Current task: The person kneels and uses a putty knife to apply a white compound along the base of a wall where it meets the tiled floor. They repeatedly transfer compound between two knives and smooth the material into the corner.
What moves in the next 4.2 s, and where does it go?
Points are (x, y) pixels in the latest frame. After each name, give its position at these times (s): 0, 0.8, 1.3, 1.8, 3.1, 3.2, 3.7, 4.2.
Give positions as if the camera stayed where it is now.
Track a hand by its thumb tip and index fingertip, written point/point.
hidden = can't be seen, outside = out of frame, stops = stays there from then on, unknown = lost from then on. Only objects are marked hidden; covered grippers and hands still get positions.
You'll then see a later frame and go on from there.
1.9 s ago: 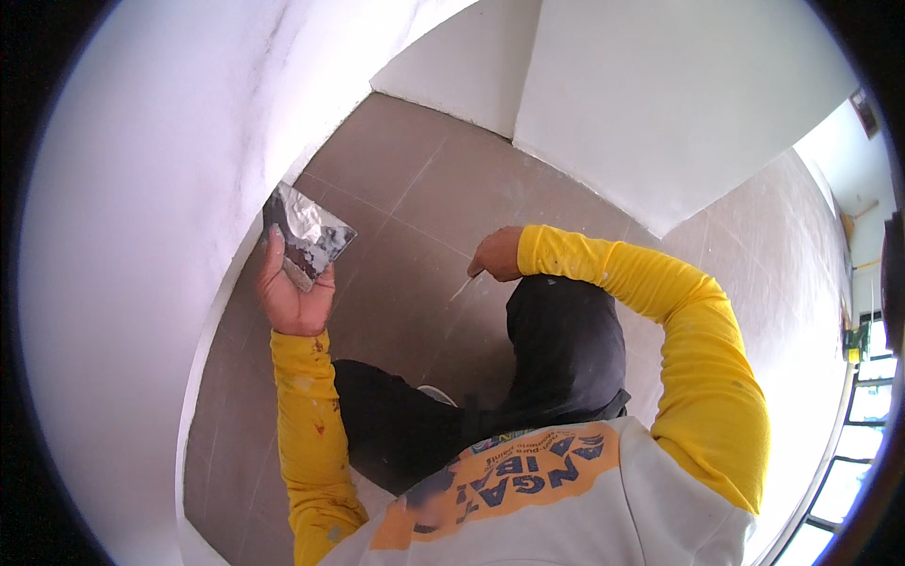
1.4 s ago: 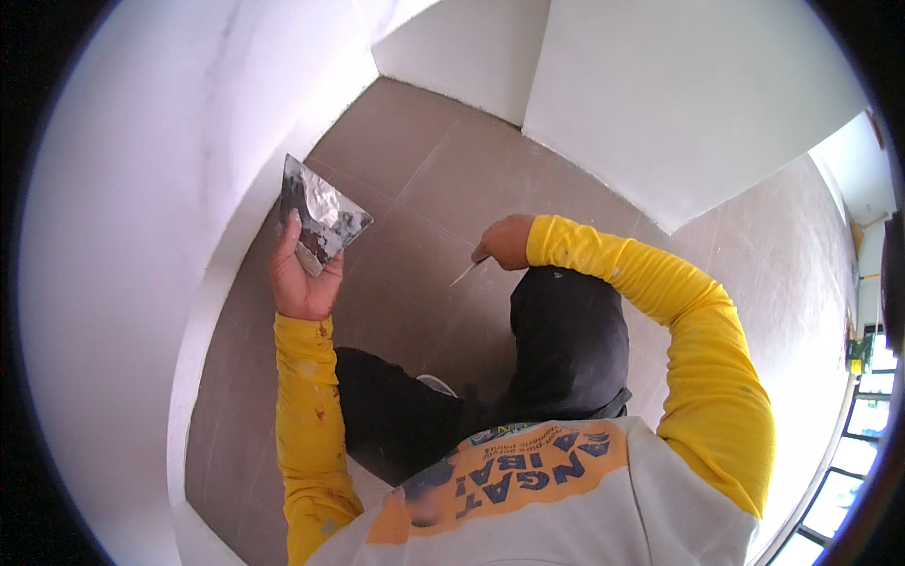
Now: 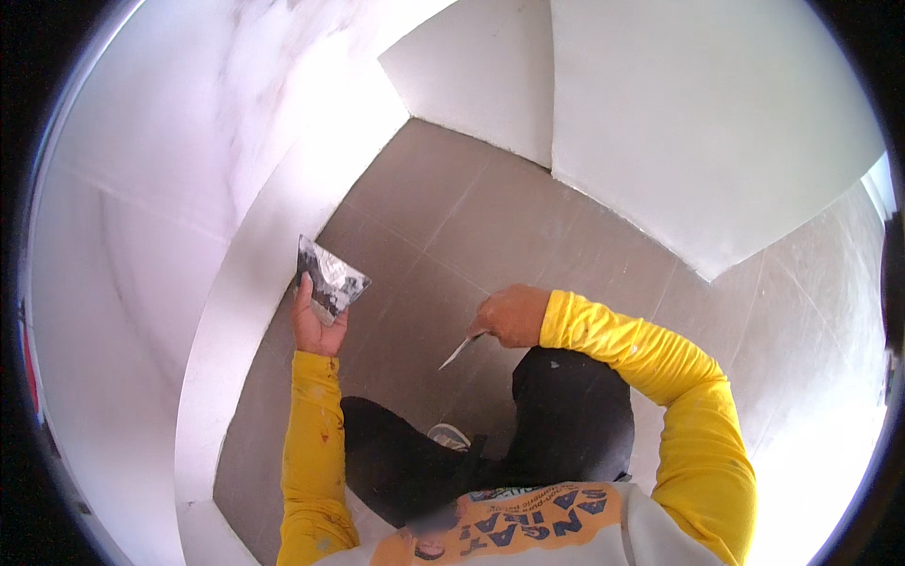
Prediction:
wide metal putty knife: (330, 277) (341, 272) (317, 274) (338, 269) (355, 299) (350, 290) (320, 337) (323, 343)
wide metal putty knife: (460, 350) (431, 268) (446, 303) (452, 258) hidden hidden (518, 181) (533, 164)
left hand: (306, 275)/(316, 264) (309, 268)/(321, 255) (293, 272)/(305, 259) (318, 253)/(335, 245) (318, 305)/(302, 267) (312, 298)/(298, 271) (307, 334)/(309, 330) (310, 335)/(311, 331)
right hand: (496, 328)/(473, 329) (460, 281)/(445, 266) (467, 304)/(452, 297) (488, 269)/(458, 258) (362, 219)/(336, 238) (374, 227)/(355, 243) (523, 187)/(518, 189) (528, 163)/(531, 164)

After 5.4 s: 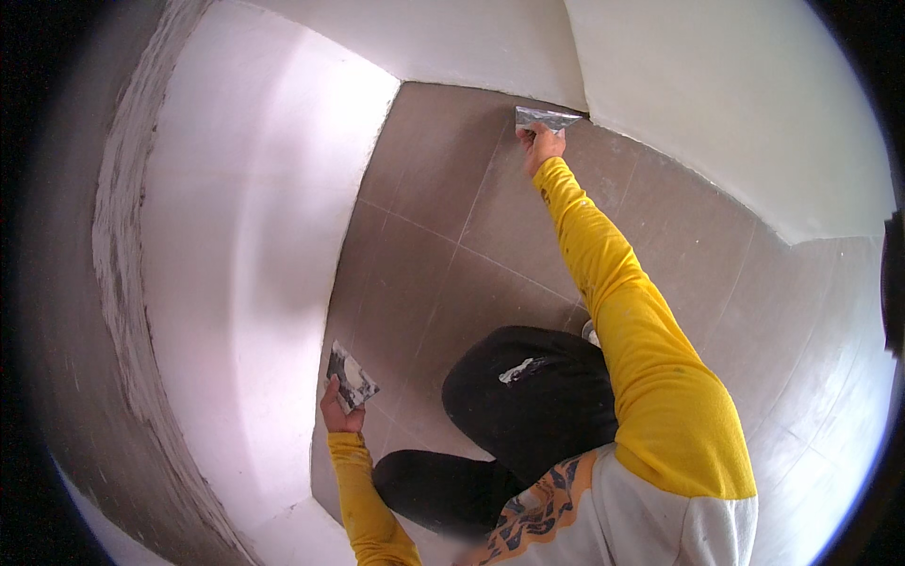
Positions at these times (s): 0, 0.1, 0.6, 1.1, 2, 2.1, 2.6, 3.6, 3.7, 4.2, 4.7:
wide metal putty knife: (351, 378) (350, 378) (350, 376) (348, 378) (360, 278) (359, 274) (312, 281) (309, 389) stops
wide metal putty knife: (544, 122) (546, 117) (553, 111) (556, 104) (414, 218) (411, 226) (424, 250) (538, 117) (537, 113) (540, 100) (523, 116)
left hand: (337, 376)/(337, 368) (336, 376)/(336, 369) (336, 374)/(338, 365) (332, 377)/(335, 367) (342, 266)/(347, 250) (340, 264)/(344, 248) (286, 280)/(294, 268) (294, 391)/(296, 384) stops
right hand: (533, 124)/(545, 117) (536, 119)/(550, 113) (541, 103)/(562, 117) (546, 93)/(554, 99) (459, 237)/(413, 243) (455, 245)/(410, 248) (452, 257)/(431, 246) (535, 120)/(539, 119) (534, 113)/(540, 113) (535, 85)/(537, 92) (511, 119)/(528, 113)

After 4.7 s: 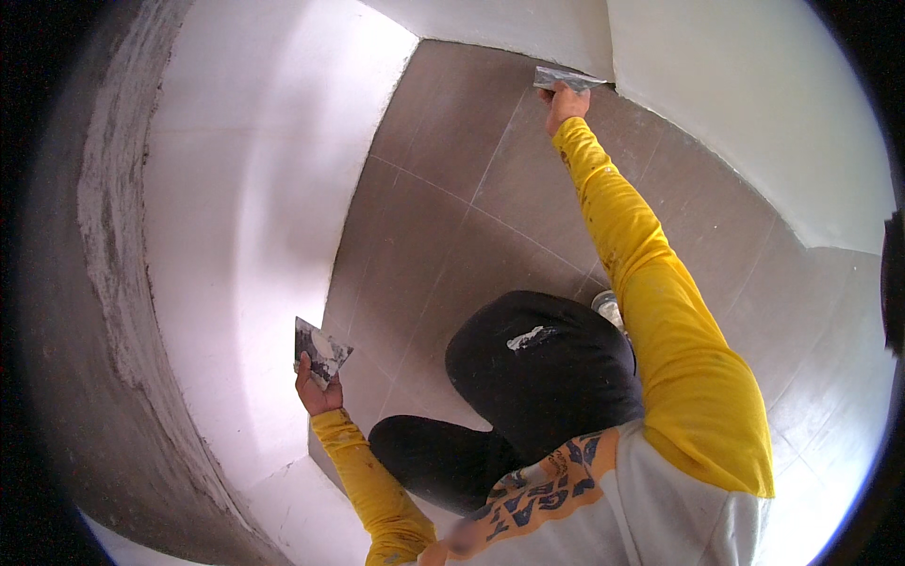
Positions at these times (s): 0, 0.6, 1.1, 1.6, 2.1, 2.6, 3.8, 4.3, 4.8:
wide metal putty knife: (321, 351) (320, 351) (338, 265) (337, 249) (294, 265) (287, 353) (285, 353) (295, 328) (342, 297)
wide metal putty knife: (566, 81) (583, 69) (413, 159) (411, 173) (457, 150) (568, 81) (559, 73) (530, 69) (388, 229)
left hand: (306, 356)/(306, 346) (305, 357)/(305, 346) (324, 277)/(320, 260) (316, 249)/(312, 230) (286, 275)/(275, 258) (272, 359)/(268, 345) (269, 362)/(265, 345) (280, 337)/(274, 318) (318, 289)/(323, 272)
right hand: (553, 82)/(570, 79) (579, 58)/(590, 64) (449, 188)/(420, 154) (447, 199)/(407, 192) (488, 170)/(469, 147) (571, 83)/(574, 78) (545, 75)/(574, 78) (540, 78)/(533, 68) (435, 241)/(390, 254)

